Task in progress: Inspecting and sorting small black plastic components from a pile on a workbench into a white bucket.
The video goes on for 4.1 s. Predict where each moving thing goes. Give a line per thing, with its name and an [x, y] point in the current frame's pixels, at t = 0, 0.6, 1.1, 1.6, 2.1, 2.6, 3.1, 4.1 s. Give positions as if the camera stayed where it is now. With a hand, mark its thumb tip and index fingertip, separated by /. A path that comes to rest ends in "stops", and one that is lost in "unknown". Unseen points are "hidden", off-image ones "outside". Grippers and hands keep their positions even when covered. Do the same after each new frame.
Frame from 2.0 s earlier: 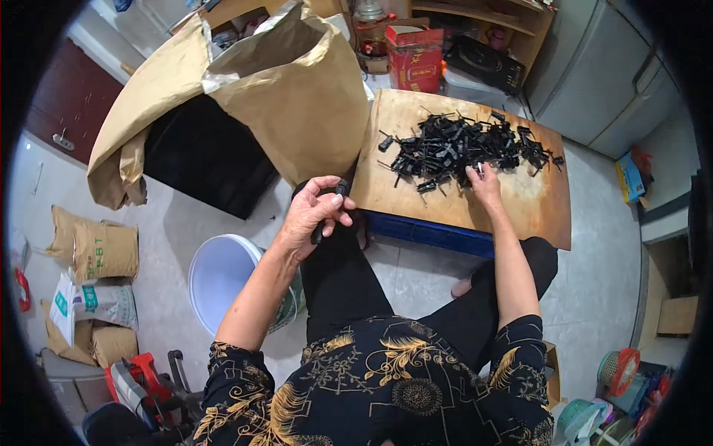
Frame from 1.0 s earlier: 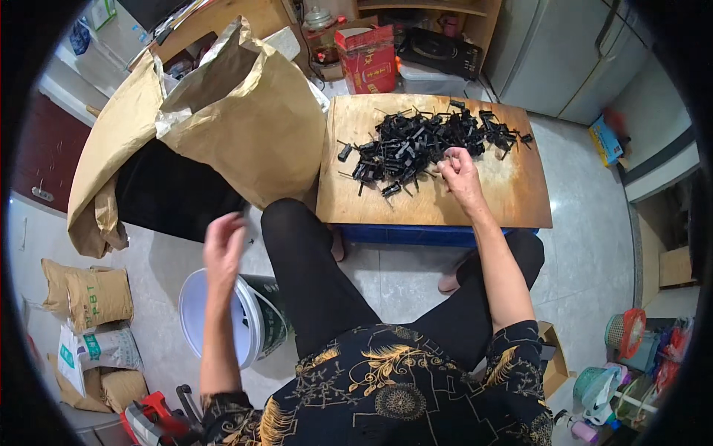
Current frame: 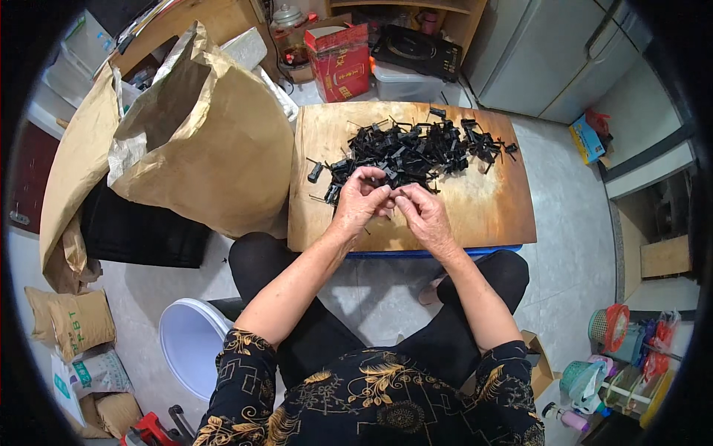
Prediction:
small metal trimming blade: hidden [413, 187] [393, 195] hidden hidden hidden hidden [410, 189]
left hand: [389, 186]/[381, 174] [387, 185]/[384, 169] [389, 194]/[379, 174] [392, 202]/[385, 189] [391, 203]/[387, 187] [392, 203]/[388, 188] [388, 200]/[385, 184] [394, 198]/[406, 187]

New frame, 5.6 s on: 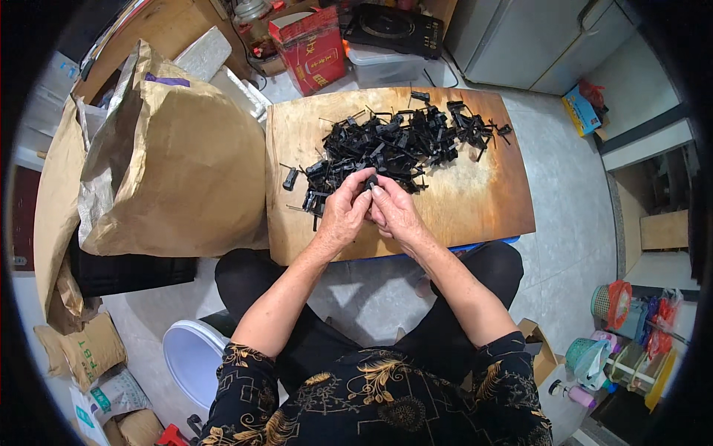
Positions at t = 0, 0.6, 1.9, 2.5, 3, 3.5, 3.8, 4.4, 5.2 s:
small black plastic component: [370, 183] [365, 192] [351, 217] hidden hidden hidden hidden hidden [355, 230]
small black plastic component: hidden hidden [396, 178] [384, 225] [383, 200] [371, 196] [368, 195] [357, 178] [376, 208]
small metal trimming blade: hidden hidden hidden hidden [393, 199] [379, 197] [377, 190] [373, 177] [396, 190]
left hand: [370, 194]/[373, 172] [366, 199]/[369, 178] [358, 181]/[362, 195] [384, 219]/[392, 222] [383, 210]/[383, 195] [380, 207]/[375, 189] [379, 207]/[373, 189] [367, 186]/[360, 169] [376, 205]/[387, 192]
right hand: [375, 187]/[366, 180] [372, 195]/[362, 187] [396, 183]/[396, 175] [396, 223]/[388, 212] [394, 208]/[392, 196] [382, 202]/[380, 205] [379, 203]/[378, 205] [379, 188]/[378, 186] [385, 198]/[379, 195]

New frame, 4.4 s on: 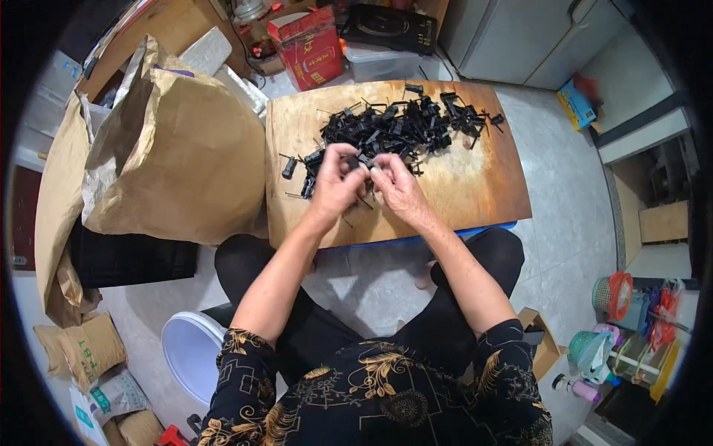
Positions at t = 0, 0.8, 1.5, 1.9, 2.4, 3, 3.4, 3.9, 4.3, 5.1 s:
small black plastic component: [353, 164] [372, 191] [375, 186] [373, 174] [371, 173] [254, 204] hidden hidden hidden hidden
small black plastic component: hidden hidden hidden hidden hidden [408, 165] [408, 170] [399, 169] [376, 194] [366, 173]
small metal trimming blade: [369, 163] [391, 174] [388, 175] hidden hidden hidden hidden hidden hidden [377, 180]
left hand: [363, 171]/[355, 154] [372, 187]/[382, 176] [377, 196]/[382, 176] [370, 182]/[373, 164] [370, 182]/[373, 165] [253, 216]/[252, 195] [170, 355]/[166, 344] [309, 216]/[317, 198] [367, 174]/[381, 186] [370, 181]/[365, 163]
right hand: [375, 172]/[373, 172] [380, 181]/[374, 179] [380, 180]/[375, 177] [382, 177]/[370, 173] [378, 178]/[370, 172] [397, 175]/[411, 164] [406, 179]/[418, 168] [397, 176]/[400, 160] [394, 193]/[381, 175] [385, 176]/[380, 177]

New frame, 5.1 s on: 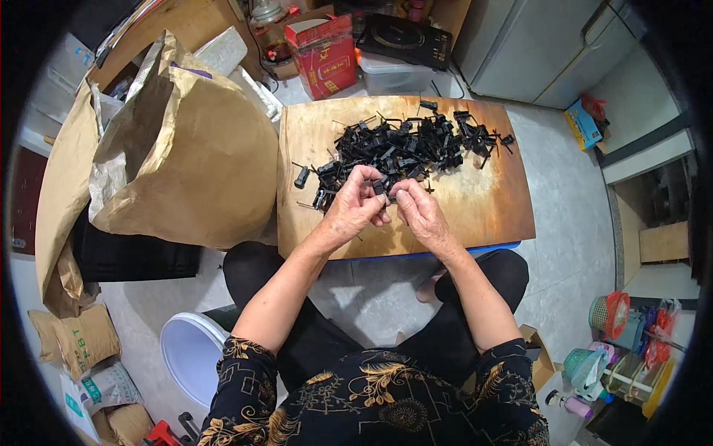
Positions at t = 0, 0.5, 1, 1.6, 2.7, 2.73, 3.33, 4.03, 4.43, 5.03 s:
small black plastic component: [380, 188] [378, 193] [379, 195] [372, 181] [389, 203] [389, 203] [386, 190] [383, 190] [382, 183] [363, 212]
small metal trimming blade: [391, 196] hidden hidden [383, 187] [407, 192] [407, 192] hidden hidden hidden hidden
left hand: [384, 197]/[380, 179] [384, 203]/[381, 189] [381, 205]/[381, 191] [379, 190]/[373, 171] [392, 211]/[401, 192] [392, 212]/[400, 193] [386, 200]/[390, 180] [381, 199]/[386, 179] [379, 194]/[381, 168] [370, 184]/[369, 193]
right hand: [399, 193]/[394, 194] [390, 198]/[389, 204] [388, 201]/[386, 207] [393, 189]/[384, 188] [393, 199]/[388, 195] [392, 199]/[388, 196] [394, 194]/[384, 187] [389, 193]/[380, 186] [389, 189]/[384, 182] [416, 170]/[418, 164]

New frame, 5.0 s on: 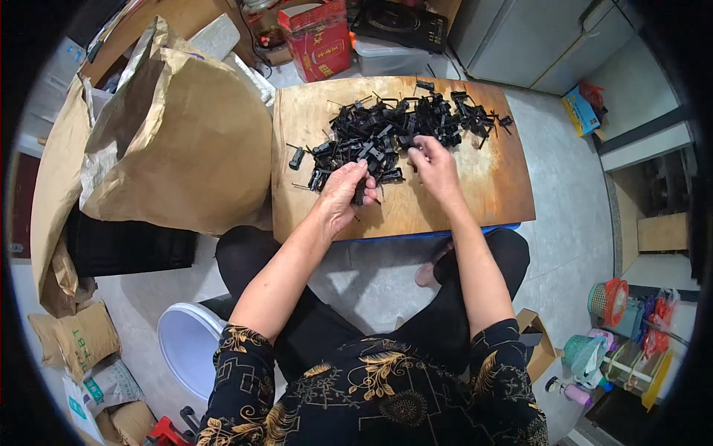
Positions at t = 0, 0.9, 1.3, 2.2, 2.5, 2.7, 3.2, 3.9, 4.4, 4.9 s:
small black plastic component: [360, 192] [359, 205] [363, 206] hidden hidden hidden hidden [362, 209] [362, 208] hidden
small black plastic component: [410, 145] [389, 170] [376, 163] [384, 167] [383, 168] [384, 168] [381, 178] [387, 174] [387, 176] [384, 187]
small metal trimming blade: hidden hidden hidden [390, 172] [389, 171] [388, 172] [398, 169] [413, 165] [413, 166] [402, 174]
left hand: [367, 163]/[366, 172] [385, 165]/[389, 174] [382, 165]/[383, 157] [386, 176]/[386, 160] [387, 176]/[388, 158] [387, 179]/[388, 162] [383, 184]/[387, 166] [381, 177]/[385, 164] [381, 174]/[387, 164] [393, 196]/[396, 173]
right hand: [414, 149]/[415, 143] [396, 176]/[393, 167] [392, 179]/[391, 167] [395, 171]/[386, 165] [392, 172]/[383, 164] [390, 174]/[382, 165] [387, 178]/[378, 169] [401, 176]/[399, 174] [397, 176]/[396, 171] [391, 178]/[392, 188]

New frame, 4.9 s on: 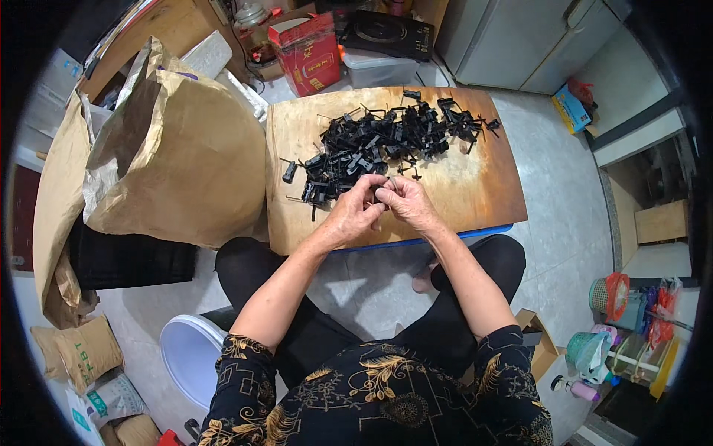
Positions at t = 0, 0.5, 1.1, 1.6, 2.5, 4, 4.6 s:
small black plastic component: [375, 196] [370, 185] [340, 193] hidden hidden hidden hidden
small black plastic component: hidden hidden hidden [380, 178] [387, 187] [368, 191] [369, 181]
small metal trimming blade: [392, 183] [378, 187] [352, 201] hidden hidden hidden [401, 177]
left hand: [384, 204]/[386, 182] [379, 196]/[375, 182] [339, 199]/[335, 186] [175, 361]/[169, 352] [375, 174]/[390, 178] [376, 200]/[369, 181] [364, 178]/[369, 162]
right hand: [382, 187]/[383, 197] [382, 189]/[378, 197] [363, 194]/[362, 194] [385, 188]/[385, 176] [399, 186]/[397, 176] [376, 191]/[377, 197] [388, 185]/[386, 182]

